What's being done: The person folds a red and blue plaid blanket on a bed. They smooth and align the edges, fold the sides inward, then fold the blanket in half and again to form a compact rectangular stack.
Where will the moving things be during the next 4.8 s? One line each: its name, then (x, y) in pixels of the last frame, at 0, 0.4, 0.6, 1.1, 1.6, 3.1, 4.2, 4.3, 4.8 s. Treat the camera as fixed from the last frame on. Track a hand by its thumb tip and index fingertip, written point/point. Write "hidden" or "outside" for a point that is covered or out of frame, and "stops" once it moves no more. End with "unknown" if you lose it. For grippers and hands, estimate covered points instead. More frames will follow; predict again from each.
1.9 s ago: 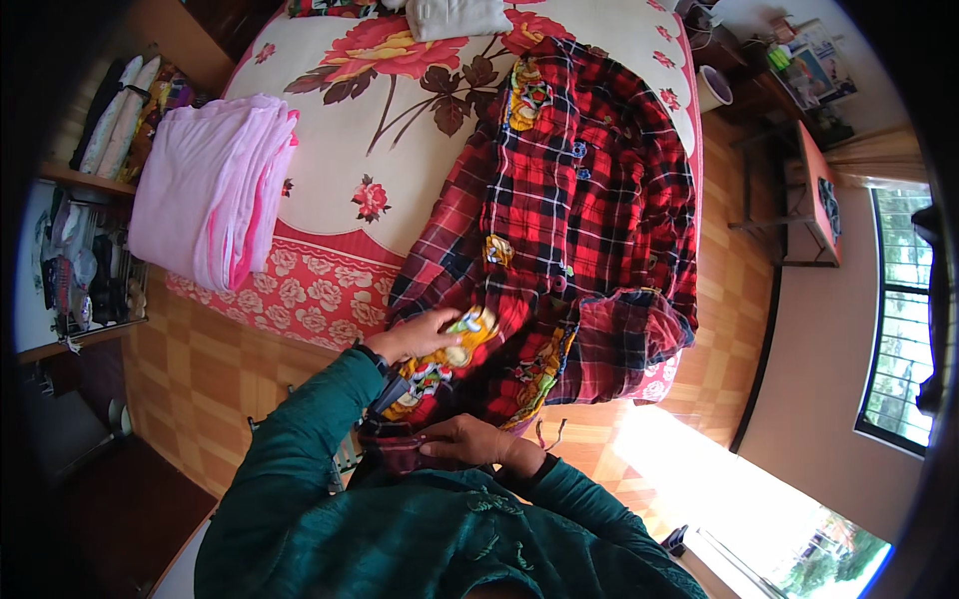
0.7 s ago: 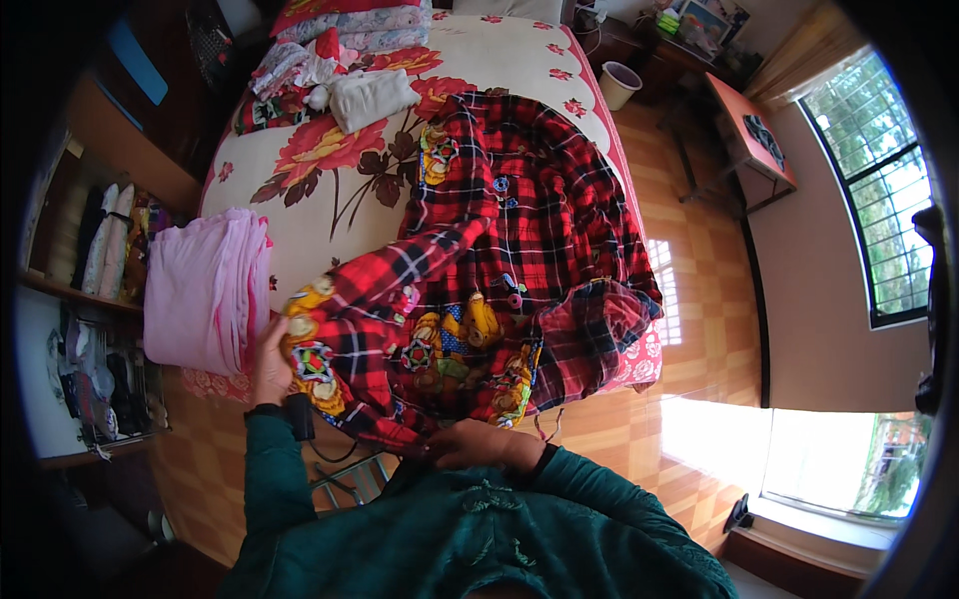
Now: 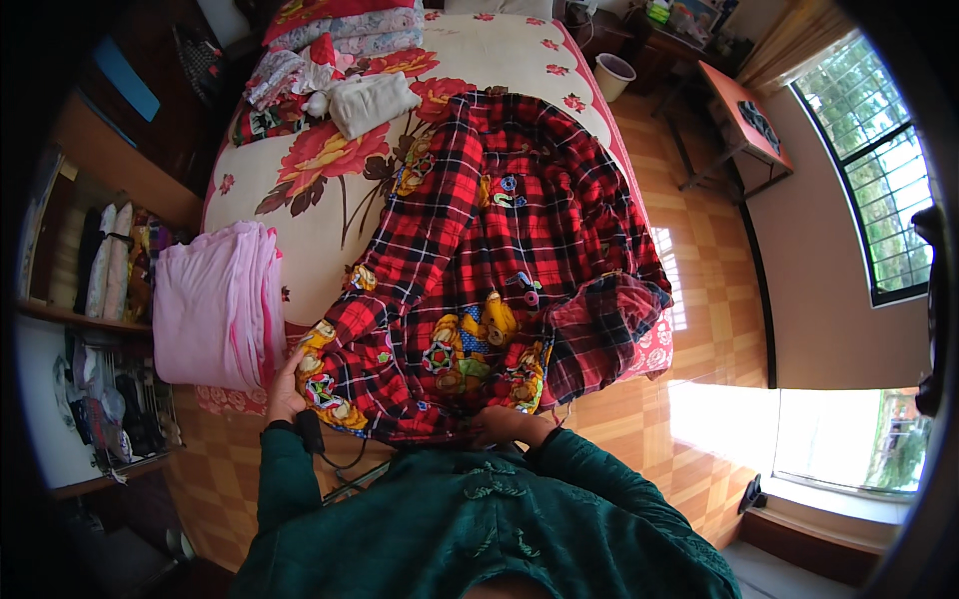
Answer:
red and blue plaid blanket: (487, 270) (483, 269) (483, 268) (483, 269) (470, 263) (537, 207) (509, 297) (505, 309) (543, 270)
left hand: (301, 349)/(315, 346) (299, 344)/(311, 339) (297, 345)/(310, 341) (306, 355)/(305, 345) (255, 200)/(266, 196) (379, 244)/(382, 239) (301, 401)/(303, 404) (307, 406)/(307, 413) (573, 285)/(564, 277)
right hand: (475, 448)/(471, 431) (467, 444)/(463, 425) (465, 443)/(462, 423) (484, 425)/(489, 410) (556, 207)/(538, 198) (710, 309)/(709, 294) (676, 378)/(675, 386) (667, 383)/(665, 391) (586, 374)/(596, 365)

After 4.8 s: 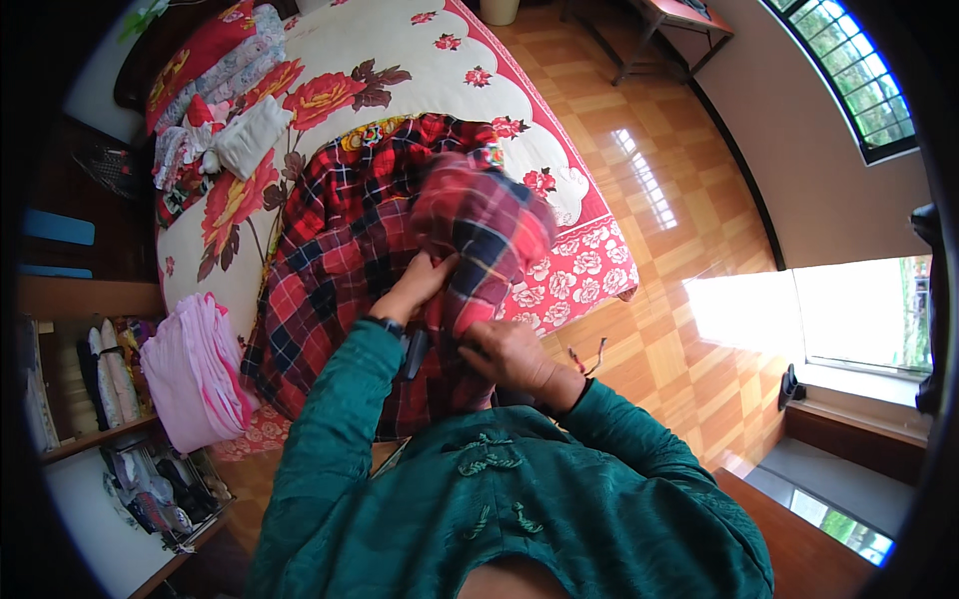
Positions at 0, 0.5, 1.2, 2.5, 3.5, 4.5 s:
red and blue plaid blanket: (397, 255) (396, 258) (416, 247) (415, 295) (360, 189) (403, 264)
left hand: (447, 252)/(444, 243) (430, 271)/(439, 266) (310, 318)/(308, 306) (321, 438)/(335, 428) (146, 346)/(148, 339) (287, 427)/(263, 413)
right hand: (469, 352)/(479, 339) (513, 311)/(517, 300) (612, 178)/(602, 184) (602, 251)/(600, 255) (649, 99)/(643, 94) (631, 231)/(602, 212)

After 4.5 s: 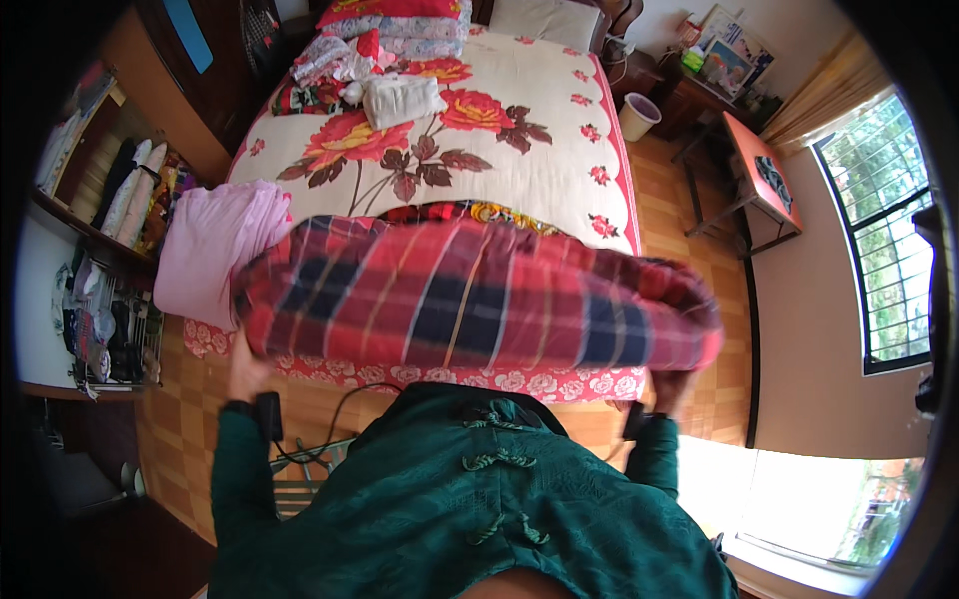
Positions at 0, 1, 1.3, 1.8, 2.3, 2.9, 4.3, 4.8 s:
red and blue plaid blanket: (477, 288) (501, 151) (503, 50) (479, 257) (490, 276) stops
left hand: (275, 343)/(265, 311) (228, 41)/(231, 45) (195, 2)/(202, 1) (303, 326)/(301, 328) (337, 394)/(333, 389) (401, 374)/(399, 370) (589, 395)/(585, 394) (654, 391)/(644, 387)
right hand: (708, 346)/(687, 323) (781, 187)/(788, 166) (820, 163)/(825, 135) (664, 352)/(661, 358) (610, 412)/(611, 415) (606, 507)/(605, 509) (703, 475)/(701, 476) (740, 434)/(738, 436)

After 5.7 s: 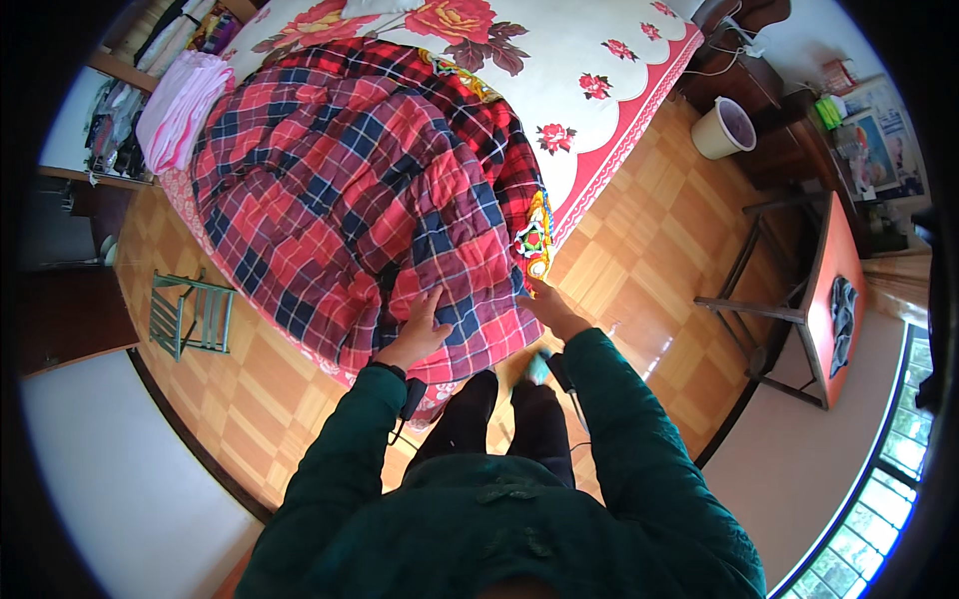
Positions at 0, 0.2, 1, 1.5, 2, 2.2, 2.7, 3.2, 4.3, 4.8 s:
red and blue plaid blanket: (367, 202) (371, 202) (369, 205) (376, 198) (384, 214) (389, 225) (390, 218) (378, 206) (380, 197) (392, 209)
left hand: (448, 328)/(437, 286) (454, 313)/(448, 286) (395, 278)/(419, 273) (472, 274)/(484, 288) (371, 328)/(344, 319) (364, 361)/(364, 370) (405, 361)/(408, 357) (416, 383)/(417, 382) (300, 341)/(302, 347) (354, 340)/(352, 366)
right hand: (514, 300)/(525, 278) (498, 296)/(526, 269) (441, 248)/(416, 270) (461, 234)/(460, 235) (558, 212)/(559, 212) (549, 262)/(548, 270) (563, 220)/(564, 214) (498, 118)/(507, 119) (477, 52)/(487, 48) (521, 112)/(521, 122)

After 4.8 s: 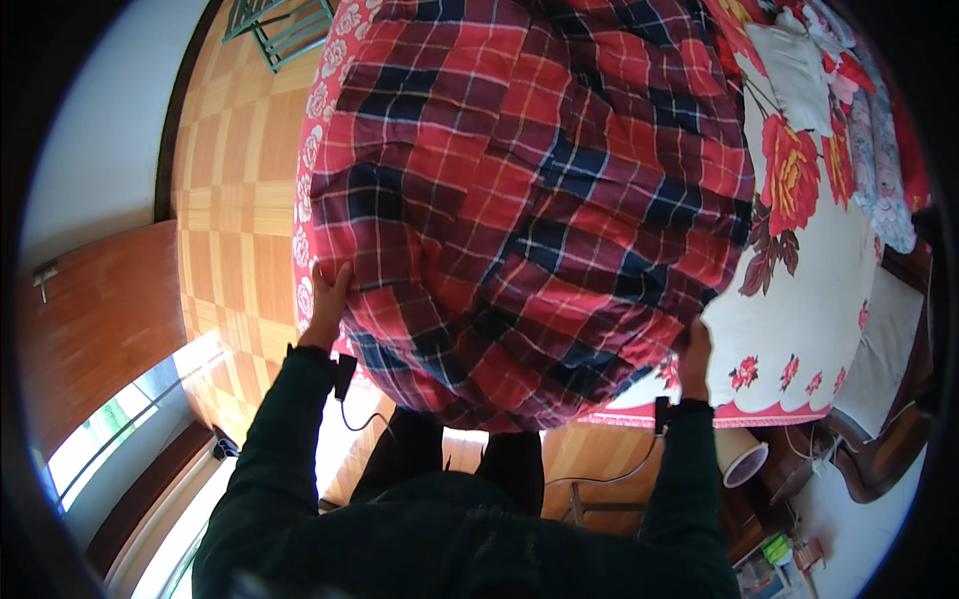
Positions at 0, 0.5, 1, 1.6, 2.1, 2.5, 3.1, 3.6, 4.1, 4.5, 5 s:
red and blue plaid blanket: (524, 195) (531, 207) (535, 195) (568, 125) stops
left hand: (347, 263)/(324, 262) (351, 337)/(361, 335) (362, 366)/(374, 351) (334, 391)/(342, 384) (310, 439)/(317, 430) (250, 451)/(261, 450) unknown
right hand: (698, 315)/(687, 312) (653, 361)/(654, 353) (579, 408)/(577, 394) (550, 402)/(555, 394) (553, 389)/(555, 389) (428, 386)/(437, 389) (398, 400)/(401, 408) (287, 218)/(296, 218) (288, 255)/(299, 256) (322, 223)/(328, 226) (298, 222)/(294, 239)

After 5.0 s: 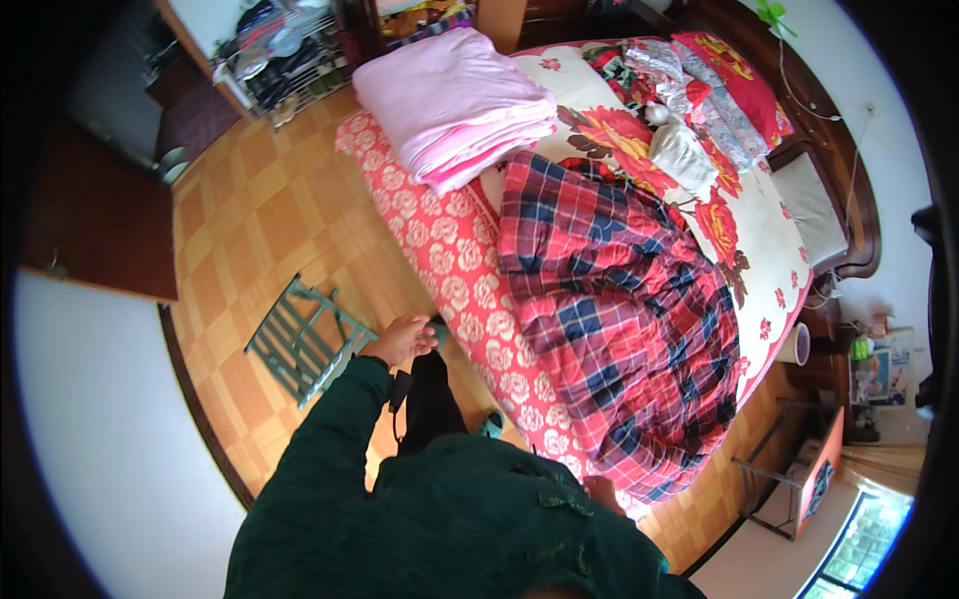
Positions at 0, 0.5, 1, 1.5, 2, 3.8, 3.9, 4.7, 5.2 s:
red and blue plaid blanket: (626, 307) (626, 307) (626, 307) (626, 307) (618, 333) (597, 320) (597, 319) (590, 303) (589, 313)
left hand: (423, 318)/(427, 321) (391, 282)/(399, 295) (390, 271)/(394, 275) (410, 255)/(405, 254) (494, 276)/(493, 279) (594, 181)/(591, 178) (595, 179)/(591, 176) (495, 189)/(484, 197) (474, 168)/(460, 166)
right hand: (581, 481)/(581, 490) (512, 463)/(508, 465) (492, 441)/(488, 443) (564, 467)/(550, 466) (618, 485)/(614, 476) (553, 339)/(585, 335) (553, 339)/(585, 333) (545, 333)/(560, 313) (514, 296)/(535, 294)

